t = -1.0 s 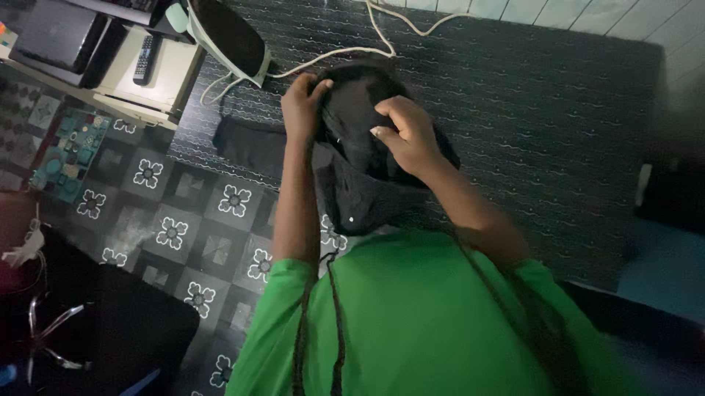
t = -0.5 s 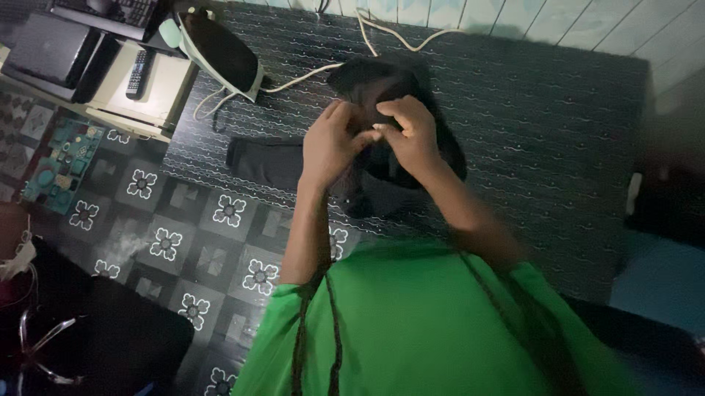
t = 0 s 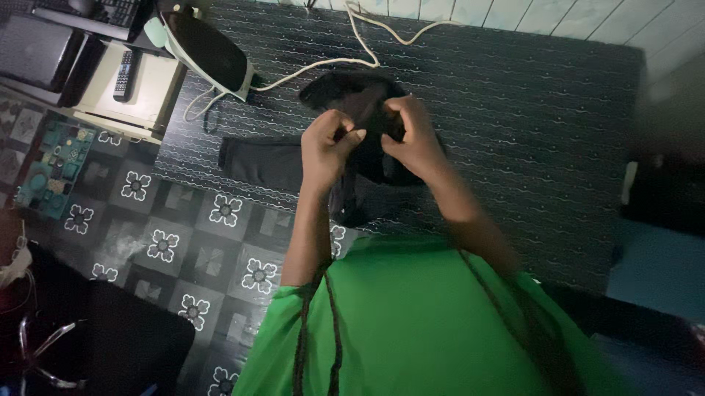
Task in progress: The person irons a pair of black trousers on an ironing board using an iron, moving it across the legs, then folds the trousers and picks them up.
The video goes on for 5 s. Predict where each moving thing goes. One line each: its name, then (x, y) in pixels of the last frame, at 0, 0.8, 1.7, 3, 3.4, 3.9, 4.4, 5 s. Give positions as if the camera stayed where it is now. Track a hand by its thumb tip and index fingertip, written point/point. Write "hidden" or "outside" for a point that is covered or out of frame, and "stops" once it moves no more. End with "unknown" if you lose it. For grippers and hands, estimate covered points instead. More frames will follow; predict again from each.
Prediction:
black trousers: (367, 148) (381, 161) (370, 166) (398, 168) (392, 170) (380, 174) (377, 179) (383, 172)
left hand: (363, 134)/(345, 133) (354, 135)/(342, 127) (346, 140)/(337, 136) (392, 170)/(381, 158) (377, 141)/(369, 135) (357, 117)/(345, 136) (375, 125)/(364, 137) (352, 132)/(342, 113)
right hand: (383, 138)/(387, 106) (414, 137)/(416, 112) (392, 130)/(388, 117) (441, 113)/(435, 89) (424, 127)/(413, 106) (388, 134)/(379, 133) (398, 162)/(396, 155) (418, 142)/(433, 138)

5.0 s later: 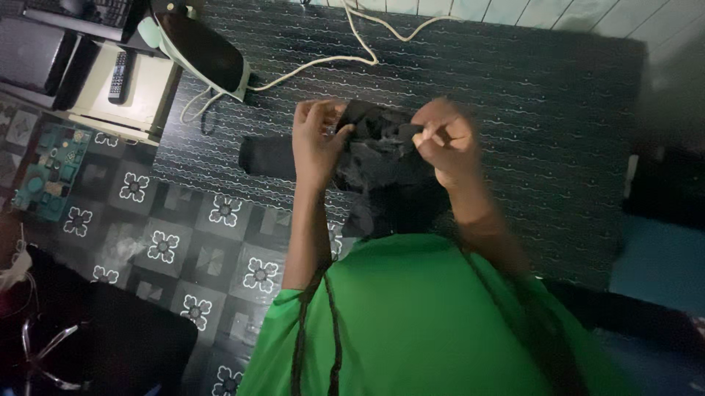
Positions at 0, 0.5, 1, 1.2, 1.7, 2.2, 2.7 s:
black trousers: (380, 167) (376, 165) (370, 176) (366, 178) (383, 166) (391, 158) (383, 160)
left hand: (348, 127)/(337, 107) (342, 113)/(333, 126) (360, 108)/(343, 132) (373, 118)/(350, 137) (375, 134)/(365, 111) (355, 127)/(341, 123) (339, 123)/(338, 104)
right hand: (415, 135)/(430, 131) (410, 148)/(421, 142) (377, 147)/(367, 139) (383, 160)/(383, 158) (384, 135)/(388, 129) (430, 109)/(430, 99) (419, 115)/(424, 102)

